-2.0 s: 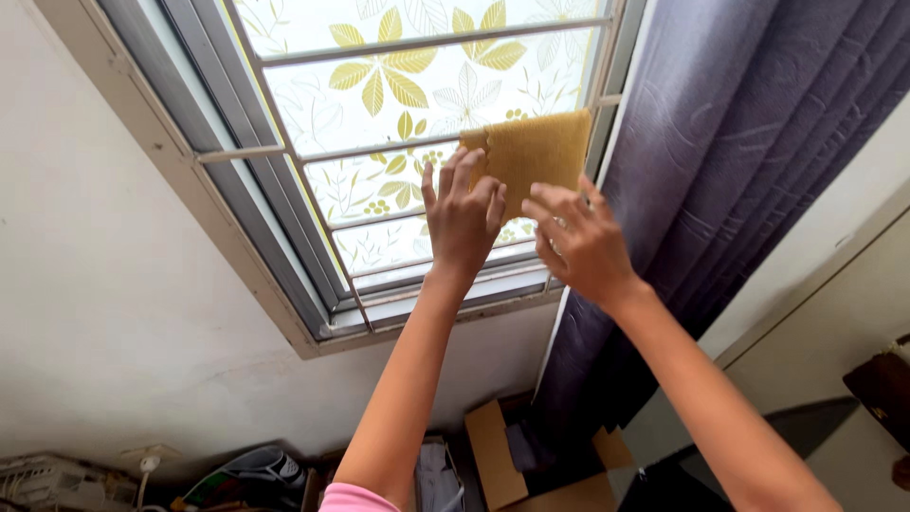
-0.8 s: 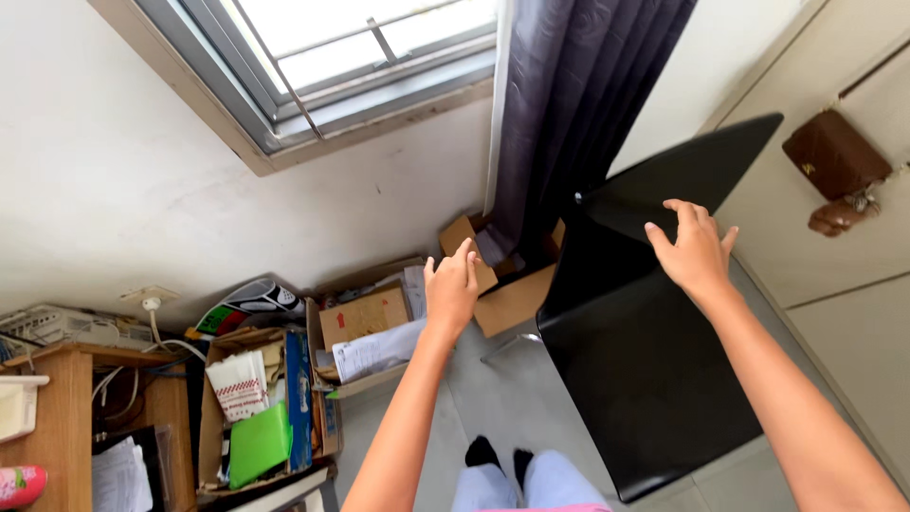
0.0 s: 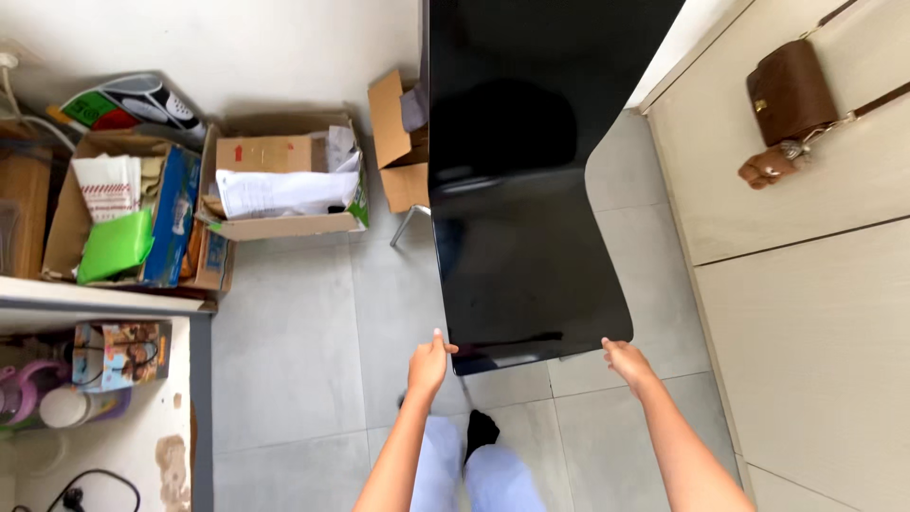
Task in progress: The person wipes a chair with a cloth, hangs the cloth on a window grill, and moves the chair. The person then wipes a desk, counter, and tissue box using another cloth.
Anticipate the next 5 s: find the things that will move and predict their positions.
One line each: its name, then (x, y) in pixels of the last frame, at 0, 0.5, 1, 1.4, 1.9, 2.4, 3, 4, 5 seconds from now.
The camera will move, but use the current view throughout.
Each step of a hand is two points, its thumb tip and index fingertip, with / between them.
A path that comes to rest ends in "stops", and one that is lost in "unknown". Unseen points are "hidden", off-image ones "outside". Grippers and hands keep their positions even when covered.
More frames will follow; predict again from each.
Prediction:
black chair: (523, 192) (543, 185) (546, 202) (542, 216) (531, 249) (522, 245) (529, 264) (493, 359) (468, 405)
left hand: (437, 332)/(453, 349) (478, 396)/(482, 399) (474, 420)/(478, 422) (460, 429)/(466, 435) (440, 447)/(446, 451) (436, 452)/(441, 454) (451, 491)/(459, 489) outside outside
right hand: (599, 331)/(597, 339) (574, 339)/(576, 366) (561, 350)/(544, 358) (520, 368)/(510, 380) (481, 396)/(465, 398) (460, 388)/(454, 411) (538, 421)/(579, 423) outside (549, 463)/(558, 446)

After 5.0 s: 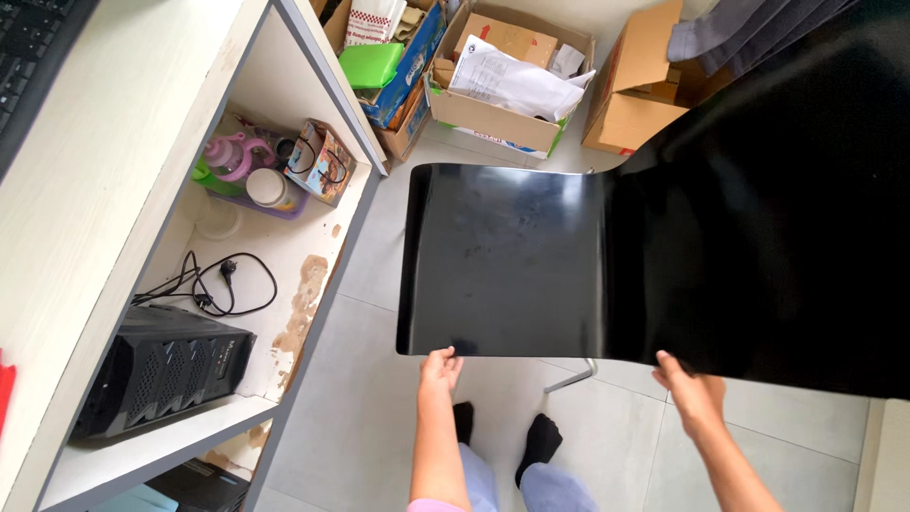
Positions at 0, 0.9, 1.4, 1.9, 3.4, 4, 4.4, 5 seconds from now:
black chair: (619, 263) (578, 302) (537, 281) (529, 277) (512, 267) stops
red cloth: (6, 391) (6, 391) (6, 391) (6, 391) (6, 391) (1, 444) (92, 400) outside
left hand: (453, 344)/(449, 342) (370, 381)/(373, 383) outside/(571, 450) (635, 511)/(625, 429) outside outside outside outside
right hand: (664, 352)/(673, 351) (559, 424)/(576, 436) (542, 447)/(567, 410) (568, 434)/(558, 435) (259, 476)/(264, 466) outside outside outside

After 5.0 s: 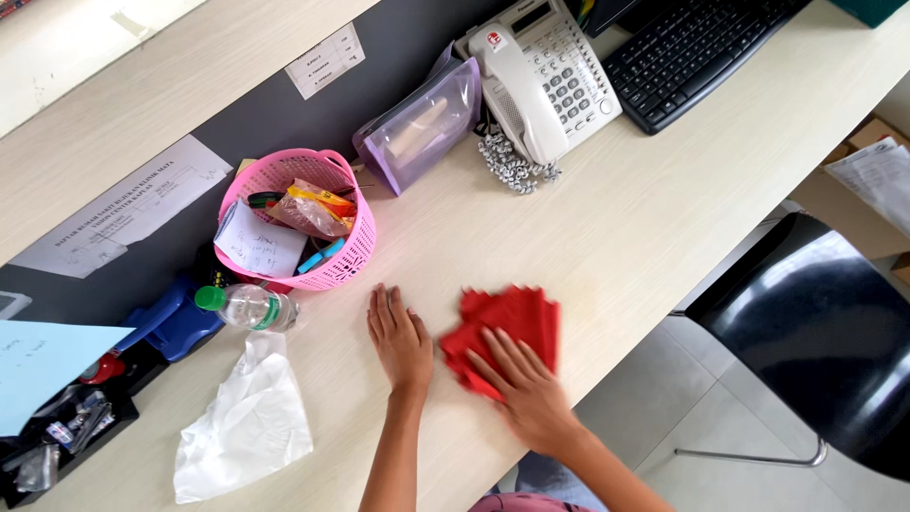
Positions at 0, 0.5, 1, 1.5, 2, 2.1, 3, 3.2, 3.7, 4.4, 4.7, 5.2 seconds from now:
red cloth: (505, 334) (455, 335) (451, 260) (676, 293) (491, 248) (562, 245) (655, 154) outside outside outside outside outside
left hand: (409, 311)/(395, 289) (396, 312)/(391, 294) (333, 299)/(306, 298) (291, 269)/(281, 281) (382, 282)/(364, 285) (450, 269)/(455, 265) (579, 60)/(586, 64) outside outside outside outside outside
right hand: (494, 398)/(479, 349) (446, 404)/(440, 363) (433, 309)/(434, 262) (636, 333)/(664, 295) (465, 290)/(458, 253) (552, 247)/(562, 229) (755, 122)/(703, 120) outside outside outside outside outside

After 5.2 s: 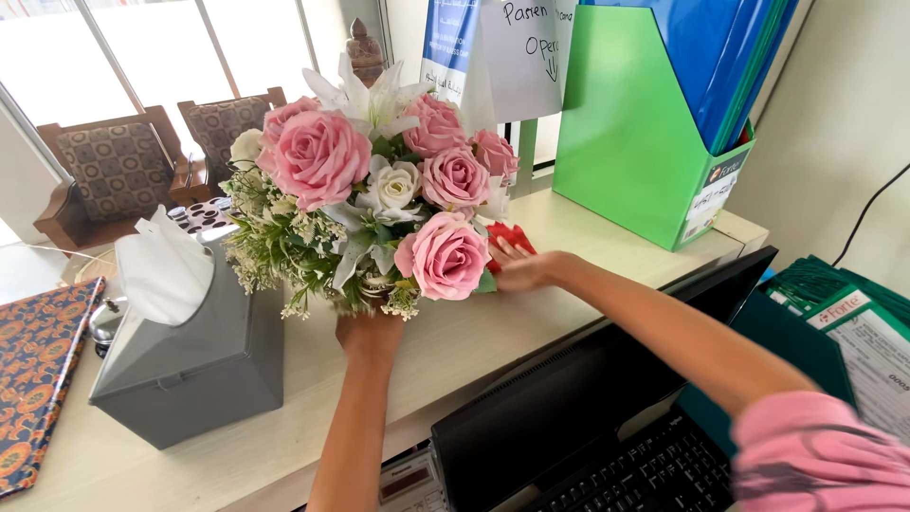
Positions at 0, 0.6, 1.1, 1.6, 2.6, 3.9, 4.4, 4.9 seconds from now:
red cloth: (506, 245) (512, 221) (543, 201) (524, 277) (693, 225) (704, 230) (711, 253) (712, 260)
vase of pink and white flowers: (370, 202) (377, 196) (378, 198) (369, 209) (366, 194) (359, 202) (360, 201) (427, 198)
light green file holder with blue folders: (661, 117) (661, 117) (661, 117) (661, 117) (661, 98) (662, 113) (672, 109) (681, 105)
left hand: (401, 287)/(377, 268) (404, 287)/(375, 272) (401, 284)/(376, 268) (404, 288)/(377, 276) (403, 284)/(370, 265) (407, 289)/(364, 267) (396, 279)/(372, 255) (435, 275)/(425, 251)
right hand: (500, 260)/(499, 236) (505, 266)/(487, 244) (525, 223)/(545, 201) (542, 298)/(523, 271) (688, 175)/(727, 148) (694, 174)/(721, 161) (699, 193)/(763, 154) (723, 194)/(768, 174)

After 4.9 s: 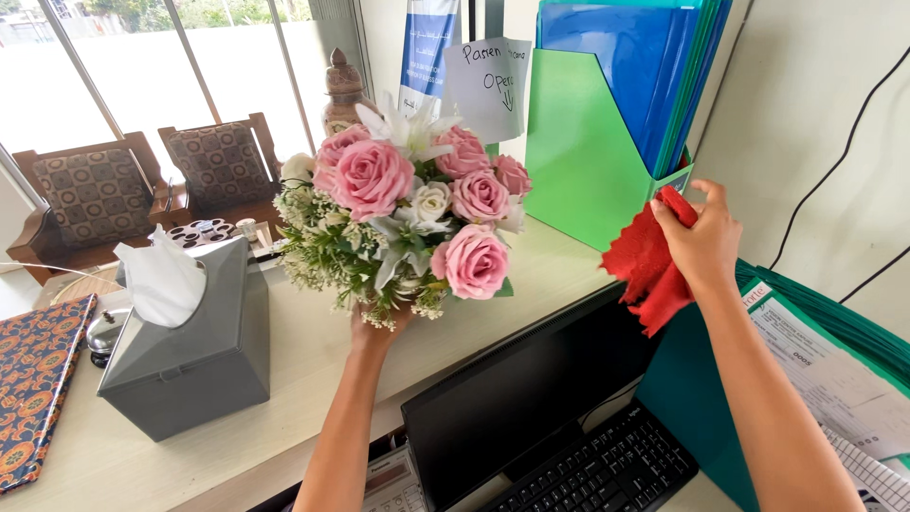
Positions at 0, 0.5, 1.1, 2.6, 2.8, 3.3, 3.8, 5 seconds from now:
red cloth: (651, 263) (674, 265) (666, 269) (643, 281) (636, 281) (434, 339) (419, 353) (366, 365)
vase of pink and white flowers: (402, 216) (436, 211) (469, 214) (476, 206) (477, 207) (464, 208) (481, 198) (442, 214)
left hand: (412, 286)/(403, 264) (439, 297)/(425, 278) (461, 294)/(458, 280) (468, 297)/(432, 256) (458, 310)/(428, 276) (443, 329)/(410, 272) (473, 302)/(401, 232) (349, 294)/(354, 294)
right hand: (655, 206)/(692, 188) (630, 231)/(702, 176) (622, 234)/(682, 200) (619, 232)/(654, 220) (636, 219)/(651, 235) (477, 257)/(443, 261) (574, 261)/(590, 240) (526, 253)/(517, 247)

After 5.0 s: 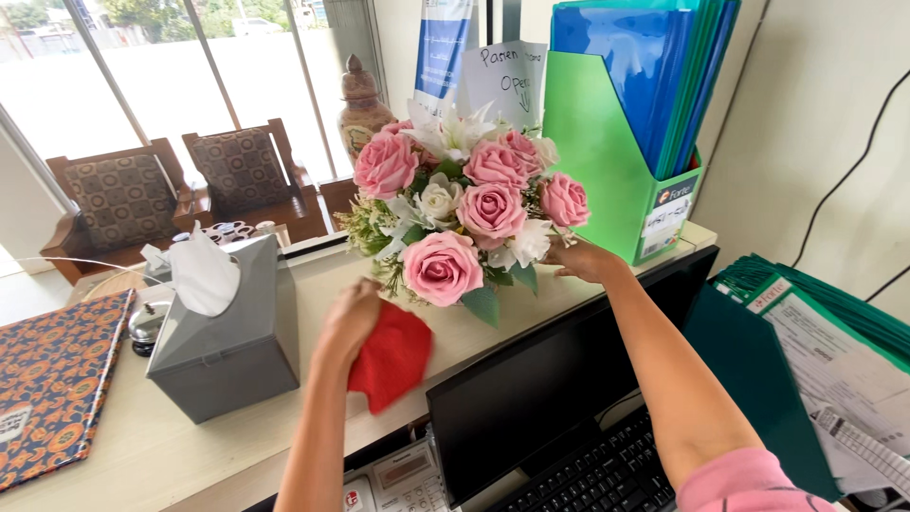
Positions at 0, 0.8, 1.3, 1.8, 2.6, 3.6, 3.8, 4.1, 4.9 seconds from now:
red cloth: (390, 356) (444, 346) (449, 334) (427, 335) (328, 437) (443, 328) (455, 293) (395, 294) (399, 284)
vase of pink and white flowers: (462, 213) (476, 208) (485, 199) (482, 203) (478, 221) stops
left hand: (375, 286)/(379, 287) (456, 292)/(457, 280) (464, 288)/(462, 275) (428, 281)/(430, 271) (263, 371)/(269, 355) (246, 401)/(177, 366) (249, 399)/(183, 365) (250, 398)/(183, 367) (248, 393)/(197, 367)
right hand: (543, 252)/(534, 247) (542, 258)/(534, 238) (539, 256)/(531, 242) (531, 258)/(531, 239) (368, 364)/(359, 359) (408, 349)/(427, 308) (420, 310)/(441, 277) (385, 324)/(381, 293) (379, 309)/(380, 280)

